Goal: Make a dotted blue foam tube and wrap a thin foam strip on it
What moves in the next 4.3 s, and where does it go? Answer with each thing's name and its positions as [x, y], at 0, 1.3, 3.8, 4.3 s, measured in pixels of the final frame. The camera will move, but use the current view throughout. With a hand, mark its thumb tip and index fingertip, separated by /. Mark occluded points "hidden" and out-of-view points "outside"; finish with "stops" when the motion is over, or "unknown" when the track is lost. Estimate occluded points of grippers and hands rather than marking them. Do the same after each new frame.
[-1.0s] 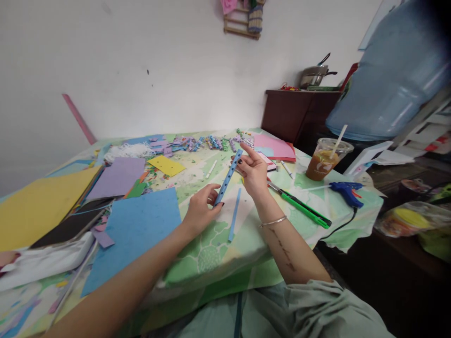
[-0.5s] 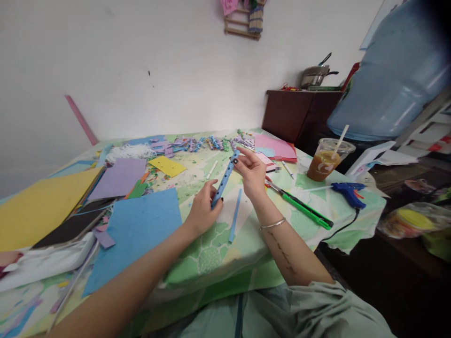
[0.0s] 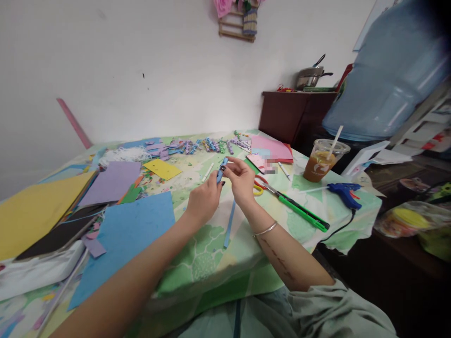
dotted blue foam tube: [221, 174] [185, 185] [207, 201] [214, 212]
blue hot glue gun: [345, 192] [345, 192] [362, 173] [276, 196]
left hand: [220, 183]/[217, 172] [182, 170]/[185, 170] [212, 179]/[218, 178] [225, 191]/[231, 194]
right hand: [222, 166]/[226, 158] [188, 209]/[198, 216] [363, 178]/[353, 189] [279, 211]/[266, 218]

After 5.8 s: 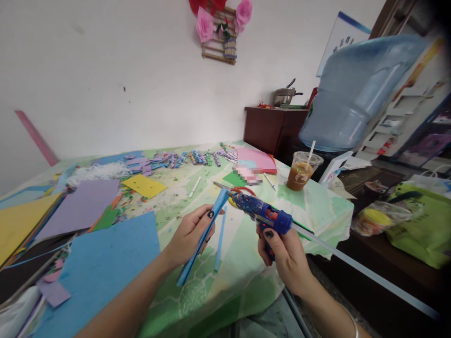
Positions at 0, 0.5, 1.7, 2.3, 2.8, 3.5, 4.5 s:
blue hot glue gun: [261, 213] [262, 214] [261, 220] [258, 224] [257, 227] [254, 236] [250, 242]
right hand: [263, 229]/[261, 248] [264, 229]/[263, 251] [263, 235]/[264, 256] [258, 239]/[256, 251] [255, 244]/[255, 253] [252, 252]/[255, 263] [251, 257]/[254, 273]

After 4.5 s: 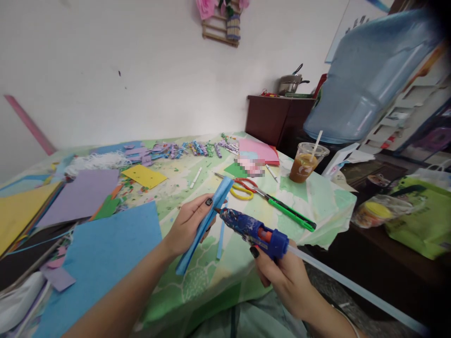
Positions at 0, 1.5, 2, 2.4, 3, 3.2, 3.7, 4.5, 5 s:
dotted blue foam tube: [204, 225] [204, 223] [203, 220] [200, 218] [198, 214] [197, 213] [195, 211] stops
blue hot glue gun: [254, 232] [244, 246] [238, 253] [236, 256] [233, 263] [231, 275] [229, 283] [230, 281] hidden
left hand: [215, 201]/[224, 202] [213, 199]/[222, 199] [210, 198]/[220, 197] [206, 193]/[217, 193] [202, 191]/[213, 188] [201, 190]/[212, 187] [198, 188]/[209, 184] stops
right hand: [254, 247]/[257, 263] [249, 261]/[254, 276] [246, 271]/[249, 286] [243, 273]/[248, 289] [242, 280]/[247, 295] [241, 291]/[245, 308] [237, 300]/[241, 317] [239, 302]/[242, 318] unknown

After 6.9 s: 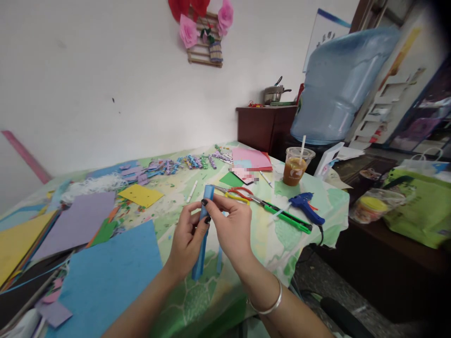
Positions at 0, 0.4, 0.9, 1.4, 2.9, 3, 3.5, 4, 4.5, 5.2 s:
dotted blue foam tube: [203, 233] [203, 234] [204, 234] [208, 233] [212, 218] [212, 217] [211, 214] [197, 205] [203, 206] [198, 205]
left hand: [208, 216]/[204, 207] [205, 213]/[205, 208] [209, 217]/[204, 208] [214, 219]/[206, 207] [215, 220]/[211, 213] [216, 220]/[212, 217] [214, 218]/[213, 215] [202, 208]/[203, 201] [215, 221]/[215, 206] [217, 221]/[214, 206]
right hand: [207, 200]/[200, 196] [208, 202]/[203, 199] [207, 204]/[200, 198] [210, 204]/[202, 195] [219, 186]/[211, 183] [218, 188]/[210, 183] [215, 190]/[213, 182] [215, 228]/[212, 217] [221, 233]/[218, 224] [223, 232]/[221, 224]

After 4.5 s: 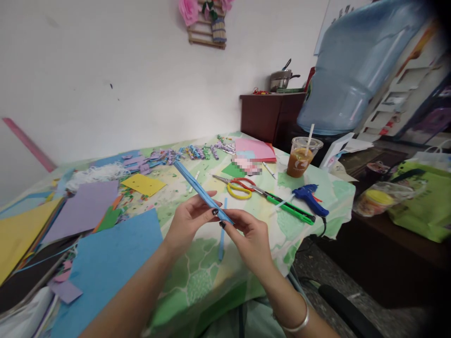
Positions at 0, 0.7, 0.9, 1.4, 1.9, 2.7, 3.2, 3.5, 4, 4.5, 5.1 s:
left hand: [217, 210]/[217, 195] [219, 210]/[216, 196] [218, 210]/[215, 196] [220, 213]/[216, 202] [219, 217]/[218, 206] [224, 220]/[224, 201] [222, 219]/[221, 200] [225, 215]/[220, 198] [224, 218]/[223, 207] [219, 217]/[221, 207] [218, 213]/[216, 208]
right hand: [223, 222]/[220, 213] [225, 221]/[222, 213] [227, 223]/[221, 213] [227, 228]/[218, 214] [229, 231]/[218, 221] [223, 215]/[217, 214] [220, 213]/[216, 214] [216, 208]/[213, 204] [216, 201]/[213, 197] [215, 194]/[211, 194] [209, 191]/[210, 188]

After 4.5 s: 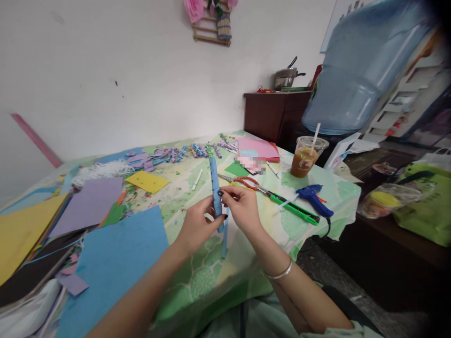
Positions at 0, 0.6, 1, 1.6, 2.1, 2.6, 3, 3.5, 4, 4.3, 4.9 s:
left hand: [223, 216]/[225, 205] [222, 211]/[219, 206] [226, 217]/[224, 208] [225, 221]/[224, 213] [221, 208]/[221, 210] [225, 210]/[223, 216] [224, 208]/[225, 211] [221, 206]/[223, 207] stops
right hand: [219, 192]/[215, 192] [213, 189]/[214, 186] [217, 188]/[217, 184] [217, 190]/[217, 186] [212, 200]/[213, 196] [214, 194]/[216, 200] [218, 188]/[220, 194] [221, 184]/[220, 186] [216, 190]/[218, 189] [213, 195]/[216, 191] [212, 198]/[215, 197]

